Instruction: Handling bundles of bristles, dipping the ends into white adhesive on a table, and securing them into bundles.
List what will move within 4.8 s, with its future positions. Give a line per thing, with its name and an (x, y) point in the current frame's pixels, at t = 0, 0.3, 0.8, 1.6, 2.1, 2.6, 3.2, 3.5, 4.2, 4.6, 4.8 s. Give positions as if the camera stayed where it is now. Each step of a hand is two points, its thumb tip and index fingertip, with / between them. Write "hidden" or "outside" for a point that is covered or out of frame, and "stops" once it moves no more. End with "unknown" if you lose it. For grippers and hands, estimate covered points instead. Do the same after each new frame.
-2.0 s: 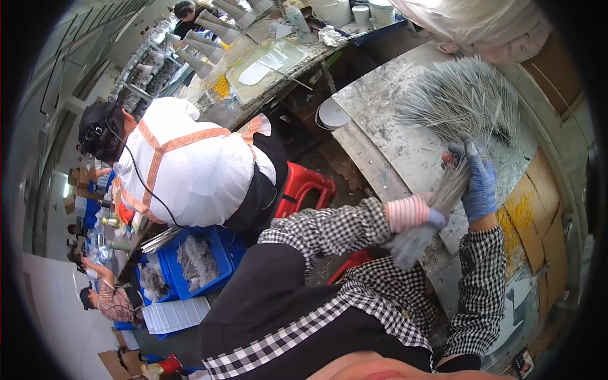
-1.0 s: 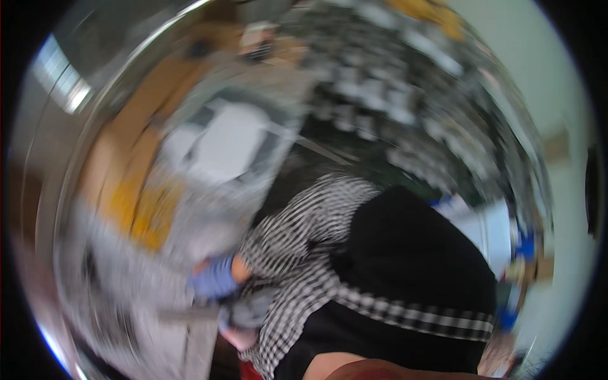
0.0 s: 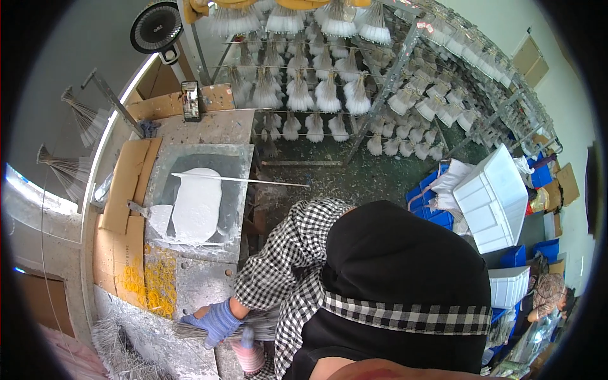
bundle of grey bristles with white tips: (231, 329) (247, 323) (250, 322) (272, 327) (300, 341) (171, 327) hidden hidden (197, 309) (211, 345) (272, 379)
left hand: (244, 329)/(234, 316) (244, 316)/(244, 308) (252, 298)/(240, 293) (252, 320)/(249, 314) (276, 338)/(265, 336) (182, 310)/(157, 315) (197, 278)/(177, 274) (206, 276)/(191, 272) (197, 266)/(185, 271) (218, 328)/(206, 335) (259, 378)/(249, 374)
right hand: (210, 344)/(183, 320) (227, 344)/(196, 325) (180, 338)/(181, 339) (237, 363)/(239, 361) outside outside (221, 375)/outside (228, 372)/outside (240, 379)/outside outside outside

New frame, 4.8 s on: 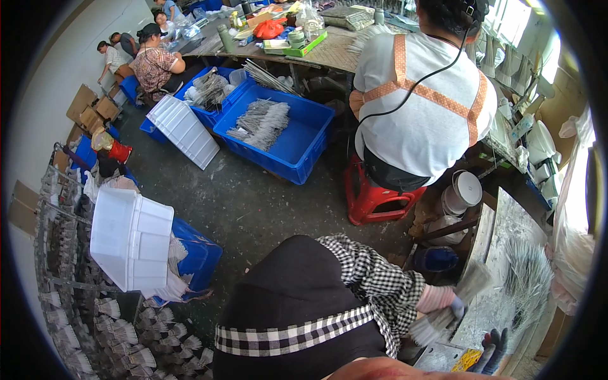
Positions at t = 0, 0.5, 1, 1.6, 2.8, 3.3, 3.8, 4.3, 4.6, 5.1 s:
bundle of grey bristles with white tips: (450, 302) (419, 283) (428, 314) (424, 337) (449, 373) (417, 377) (410, 358) (404, 374) (398, 370) (399, 368)
left hand: (458, 318)/(461, 318) (426, 280)/(434, 282) (426, 315)/(429, 324) (421, 341)/(420, 351) outside/(451, 376) outside (399, 367)/(411, 372) (383, 379)/(397, 379) (378, 375)/(376, 366) (377, 358)/(382, 352)
right hand: (497, 345)/(509, 327) (429, 348)/(437, 337) (452, 323)/(450, 315) (439, 345)/(432, 341) outside (405, 378)/outside (400, 378)/outside outside (368, 370)/(370, 361) (382, 376)/(382, 366)

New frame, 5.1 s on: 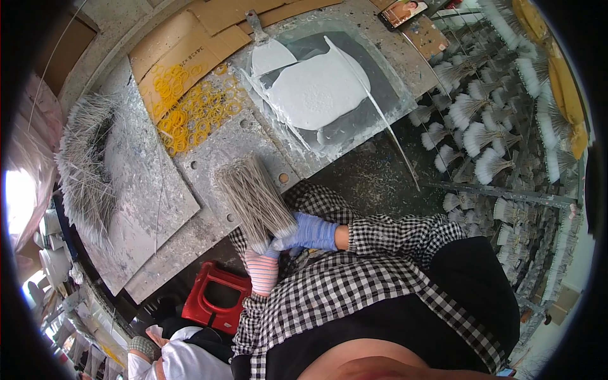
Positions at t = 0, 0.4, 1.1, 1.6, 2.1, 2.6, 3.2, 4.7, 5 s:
bundle of grey bristles with white tips: (255, 204) (285, 175) (302, 168) (255, 201) (251, 216) (236, 212) (247, 245) (223, 175) (231, 188)
left hand: (274, 239)/(267, 235) (215, 266)/(212, 271) (240, 262)/(237, 264) (302, 247)/(297, 229) (303, 248)/(293, 234) (311, 271)/(278, 235) (235, 279)/(226, 190) (220, 151)/(202, 133) (231, 161)/(206, 142)
right hand: (277, 247)/(272, 231) (315, 218)/(315, 208) (296, 227)/(287, 195) (277, 254)/(278, 218) (280, 268)/(276, 245) (286, 272)/(270, 244) (296, 271)/(274, 250) (170, 273)/(132, 248) (189, 257)/(154, 271)

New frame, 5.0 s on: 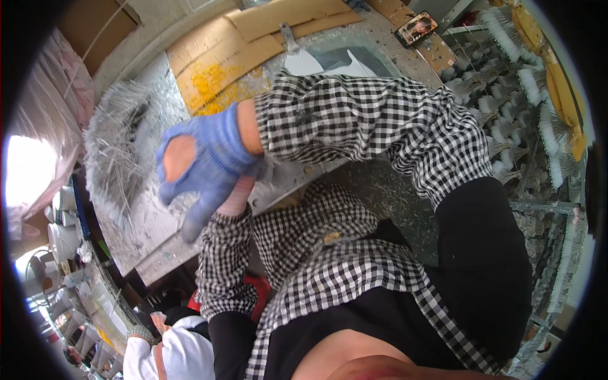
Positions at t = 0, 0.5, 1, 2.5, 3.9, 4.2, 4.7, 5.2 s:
bundle of grey bristles with white tips: (255, 173) (207, 167) (234, 174) (273, 199) (274, 197) (258, 205) (269, 223) (272, 254)
left hand: (255, 154)/(234, 136) (237, 152)/(205, 127) (263, 170)/(252, 158) (295, 228)/(304, 213) (295, 218)/(301, 216) (303, 236)/(293, 211) (255, 240)/(247, 168) (288, 221)/(233, 234)
right hand: (211, 222)/(176, 233) (219, 205)/(156, 120) (262, 200)/(250, 152) (298, 244)/(292, 241) (297, 235)/(289, 236) (301, 258)/(297, 248) (315, 262)/(302, 252) (302, 243)/(268, 207)

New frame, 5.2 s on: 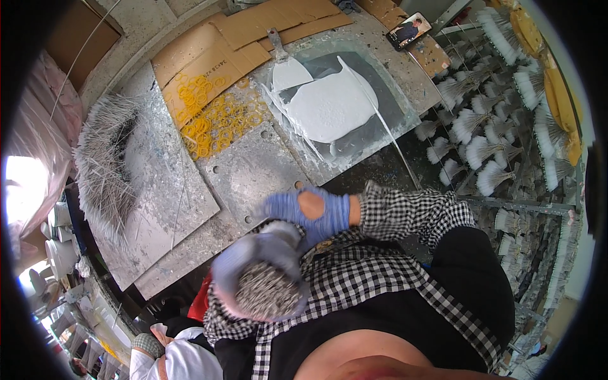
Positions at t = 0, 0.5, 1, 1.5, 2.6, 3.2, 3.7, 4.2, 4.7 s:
bundle of grey bristles with white tips: (271, 271) (232, 172) (240, 171) (236, 157) hidden (244, 151) (243, 140) hidden hidden
left hand: (286, 245)/(233, 263) (258, 165)/(223, 137) (274, 169)/(250, 144) (268, 153)/(233, 129) (273, 157)/(258, 135) (266, 147)/(252, 131) (263, 148)/(249, 133) (268, 159)/(264, 127) (259, 156)/(261, 135)
right hand: (299, 255)/(263, 222) (241, 199)/(239, 171) (246, 207)/(232, 182) (237, 186)/(233, 161) (178, 247)/(138, 207) (199, 176)/(162, 123) (240, 179)/(227, 148) (246, 174)/(237, 148) (248, 187)/(240, 157)

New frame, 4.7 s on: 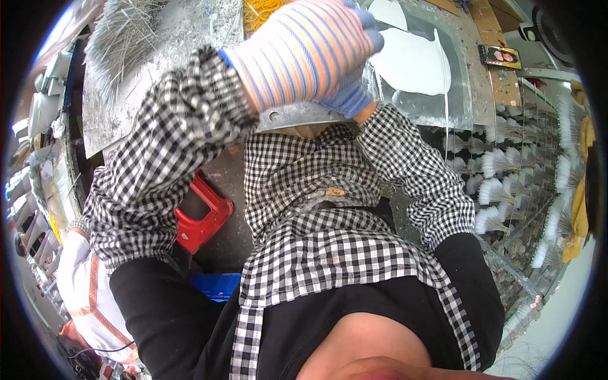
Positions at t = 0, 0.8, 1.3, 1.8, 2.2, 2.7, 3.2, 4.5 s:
bundle of grey bristles with white tips: hidden (402, 72) (405, 67) (403, 65) (403, 63) (404, 62) hidden (246, 70)
left hand: (354, 53)/(369, 35) (463, 61)/(467, 51) (470, 55)/(470, 47) (471, 62)/(479, 49) (478, 59)/(482, 49) (479, 60)/(480, 50) (484, 61)/(495, 60) (263, 83)/(270, 65)
right hand: (293, 88)/(298, 56) (385, 64)/(389, 45) (395, 56)/(417, 35) (389, 57)/(408, 33) (388, 56)/(407, 31) (389, 53)/(409, 28) (389, 50)/(413, 24) (284, 5)/(280, 1)

